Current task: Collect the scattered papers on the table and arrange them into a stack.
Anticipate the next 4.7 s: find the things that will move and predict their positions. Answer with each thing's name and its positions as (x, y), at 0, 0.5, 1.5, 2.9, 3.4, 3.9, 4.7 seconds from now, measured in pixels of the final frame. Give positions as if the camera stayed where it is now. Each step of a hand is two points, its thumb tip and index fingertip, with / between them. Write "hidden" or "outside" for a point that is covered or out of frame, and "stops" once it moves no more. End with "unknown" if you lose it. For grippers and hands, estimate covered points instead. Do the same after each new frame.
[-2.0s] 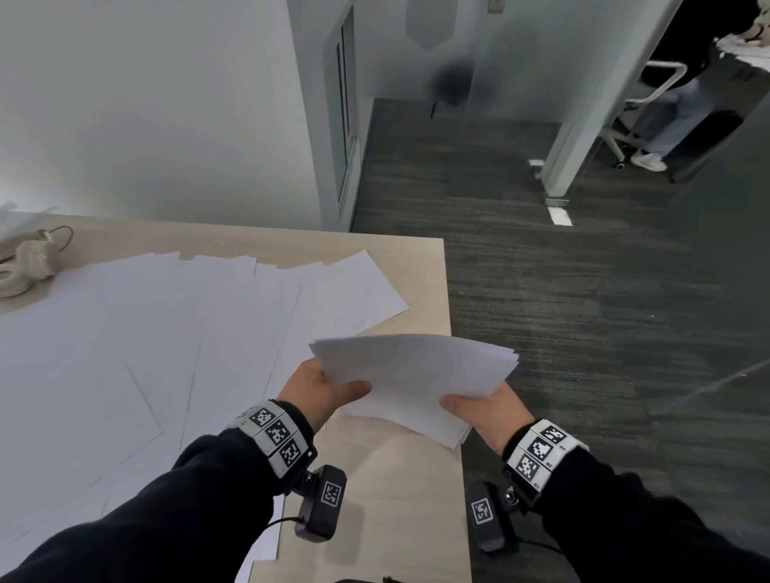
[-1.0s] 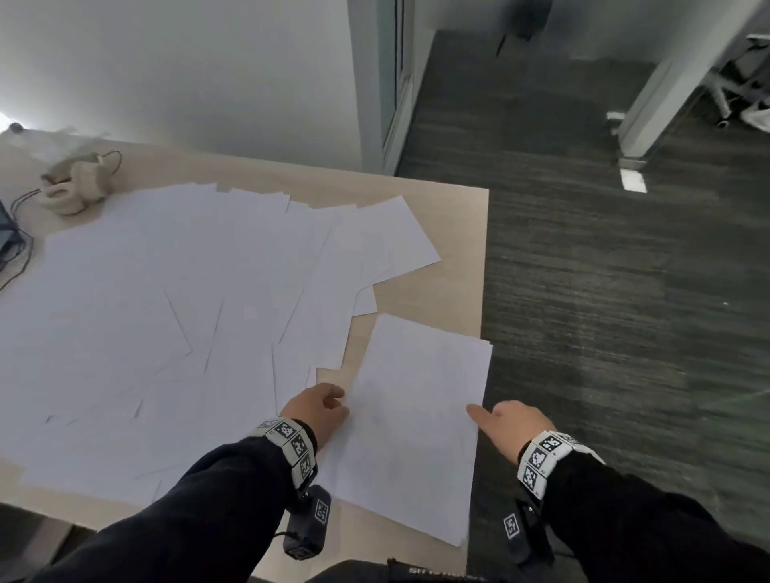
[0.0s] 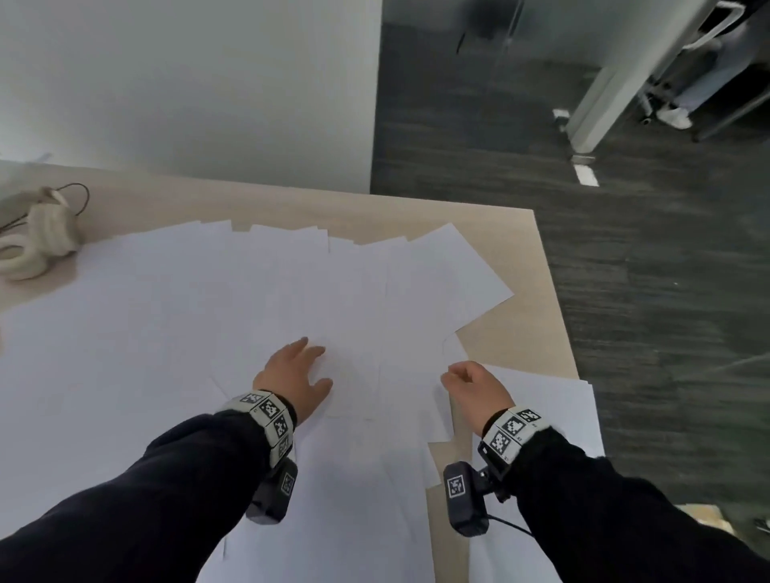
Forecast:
bunch of white paper sheets: (391, 361) (380, 365) (419, 327) (417, 343) (347, 346) (332, 339) (356, 337)
left hand: (328, 376)/(322, 344) (359, 429)/(365, 371) (330, 381)/(330, 338) (298, 317)/(327, 336) (298, 367)/(301, 368) (287, 360)/(288, 361) (294, 364)/(297, 361)
right hand: (444, 374)/(445, 369) (403, 375)/(409, 371) (466, 357)/(460, 350) (459, 352)/(458, 345) (440, 338)/(437, 338) (441, 317)/(451, 324) (452, 329)/(447, 329)

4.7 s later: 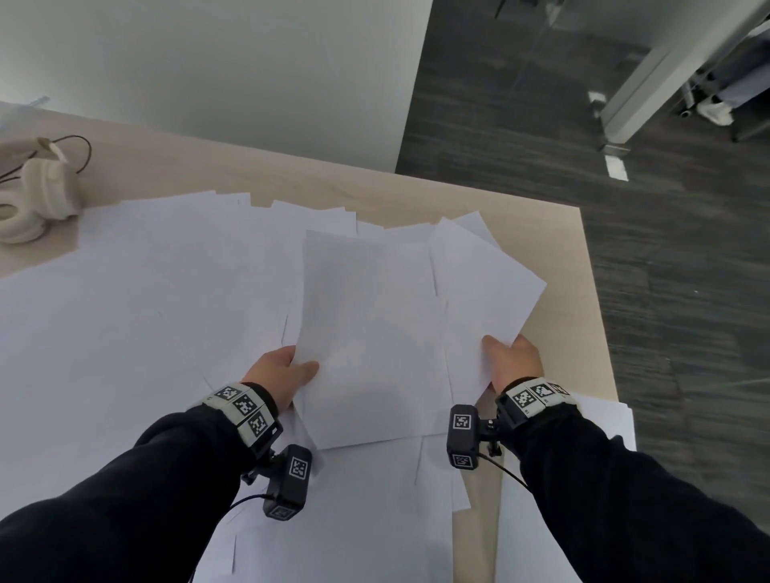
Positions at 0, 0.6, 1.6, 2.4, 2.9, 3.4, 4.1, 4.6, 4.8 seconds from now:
bunch of white paper sheets: (385, 339) (392, 363) (444, 447) (579, 463) outside (716, 574) outside (631, 577) (630, 572)
left hand: (316, 364)/(320, 361) (296, 373)/(297, 372) (389, 446)/(388, 435) (444, 445)/(413, 407) (604, 481)/(595, 463) (571, 526)/(585, 516) (561, 553)/(551, 526) (540, 547)/(542, 528) (549, 545)/(556, 520)
right hand: (491, 339)/(485, 339) (508, 369)/(504, 370) (486, 447)/(483, 437) (613, 475)/(610, 463) (736, 528)/(727, 500) (701, 577)/(689, 553) (674, 577)/(664, 553) (654, 559)/(654, 510) (645, 549)/(642, 499)

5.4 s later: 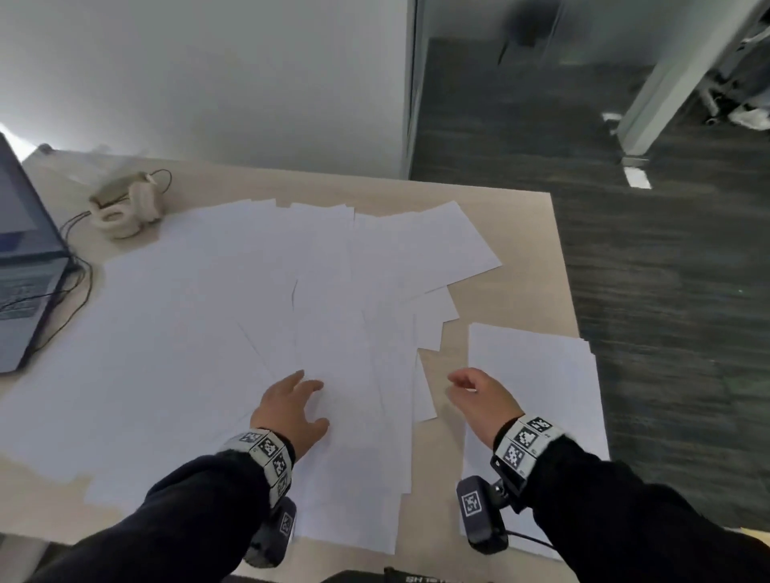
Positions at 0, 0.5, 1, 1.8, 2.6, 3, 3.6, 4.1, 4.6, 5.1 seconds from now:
bunch of white paper sheets: (361, 415) (354, 402) (367, 403) (378, 418) (448, 361) (467, 280) (453, 341) (474, 353) (526, 435) (523, 437)
left hand: (328, 416)/(322, 379) (305, 429)/(320, 372) (311, 425)/(329, 371) (320, 432)/(349, 387) (376, 341)/(373, 316) (394, 300)/(395, 287) (404, 356)/(402, 323) (414, 361)/(427, 354) (475, 425)/(477, 412) (488, 430)/(492, 422)
right hand: (449, 387)/(446, 375) (402, 373)/(425, 364) (402, 395)/(406, 387) (415, 412)/(427, 408) (497, 370)/(495, 369) (510, 332)/(514, 336) (495, 370)/(501, 345) (552, 382)/(543, 362) (604, 446)/(602, 430) (584, 443)/(596, 416)

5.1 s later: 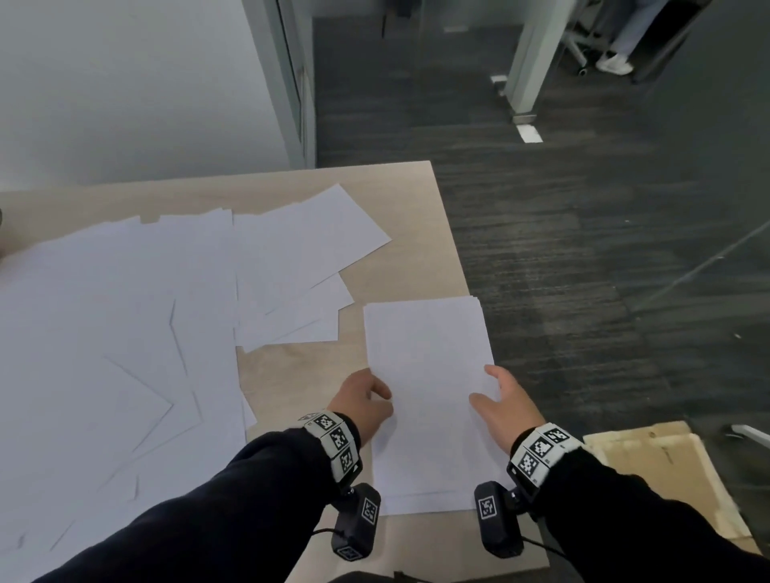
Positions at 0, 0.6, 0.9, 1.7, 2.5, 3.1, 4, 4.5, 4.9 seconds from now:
bunch of white paper sheets: (433, 403) (437, 381) stops
bunch of white paper sheets: (303, 258) (303, 258) (303, 258) (275, 271) (273, 284) (282, 286) (278, 288) (292, 289) (369, 308)
left hand: (385, 408)/(388, 399) (234, 383)/(242, 380) (239, 322)/(244, 307) (283, 348)/(288, 310) (232, 316)/(217, 283) (232, 319)/(221, 283) (230, 325)/(224, 290) (222, 334)/(211, 296) (266, 326)/(249, 302)
right hand: (476, 395)/(486, 367) (363, 342)/(358, 333) (331, 317)/(327, 306) (315, 321)/(316, 300) (310, 274)/(330, 263) (301, 261)/(316, 276) (298, 265)/(301, 269) (322, 281)/(321, 278) (409, 310)/(412, 307)

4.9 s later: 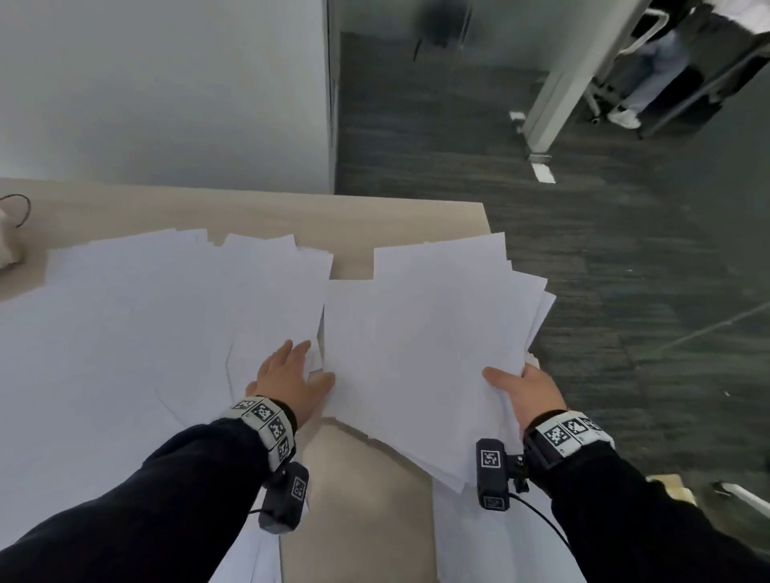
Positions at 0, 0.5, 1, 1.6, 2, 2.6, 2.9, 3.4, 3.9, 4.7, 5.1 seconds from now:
bunch of white paper sheets: (431, 358) (483, 437) (461, 449) (459, 449) (450, 445) (438, 441) (452, 443) (433, 466) (430, 474) (521, 356) (546, 399)
left hand: (329, 372)/(306, 340) (384, 403)/(391, 413) (379, 450)/(380, 455) (366, 457)/(367, 463) (361, 454)/(354, 460) (351, 468)/(345, 464) (399, 498)/(383, 506) (365, 438)/(338, 410) (381, 455)/(379, 418) (490, 389)/(468, 363) (504, 421)/(504, 399)
right hand: (483, 371)/(486, 366) (541, 457)/(536, 445) (523, 469)/(518, 463) (521, 472)/(517, 464) (511, 482)/(510, 459) (508, 474)/(504, 461) (501, 464)/(496, 461) (495, 475)/(489, 472) (483, 462)/(473, 446) (587, 430)/(582, 405) (595, 441)/(603, 420)

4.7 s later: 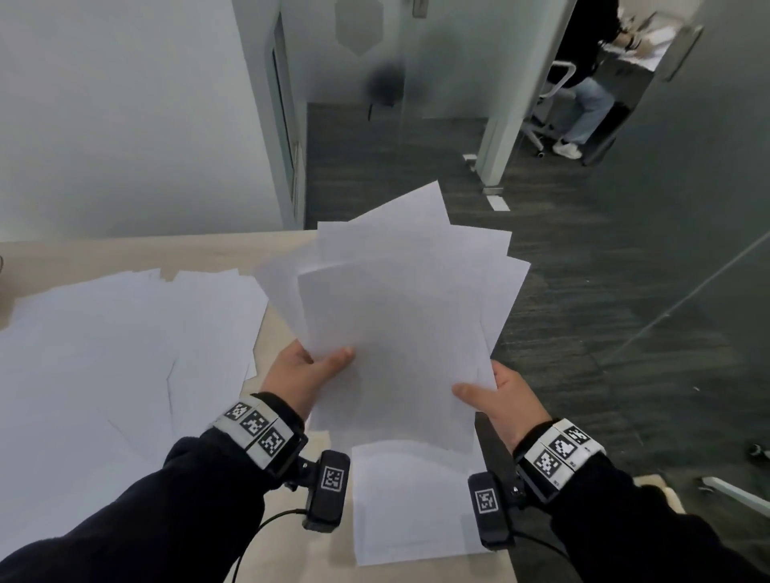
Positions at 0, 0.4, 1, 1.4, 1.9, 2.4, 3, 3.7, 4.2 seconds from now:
bunch of white paper sheets: (395, 331) (417, 364) (420, 377) (428, 415) (420, 453) (415, 448) (404, 422) stops
bunch of white paper sheets: hidden hidden hidden hidden hidden hidden (146, 506) (146, 506) (150, 478)
left hand: (354, 353)/(349, 340) (375, 382)/(372, 362) (373, 385)/(370, 368) (374, 409)/(381, 393) (360, 446)/(359, 424) (353, 450)/(362, 443) (309, 447)/(320, 436) (109, 490)/(95, 437) (111, 504)/(120, 429)
right hand: (454, 387)/(451, 367) (464, 396)/(466, 376) (470, 412)/(454, 391) (490, 423)/(477, 393) (486, 451)/(466, 429) (465, 444)/(471, 415) (431, 415)/(429, 394) (230, 415)/(232, 409) (222, 411)/(230, 406)

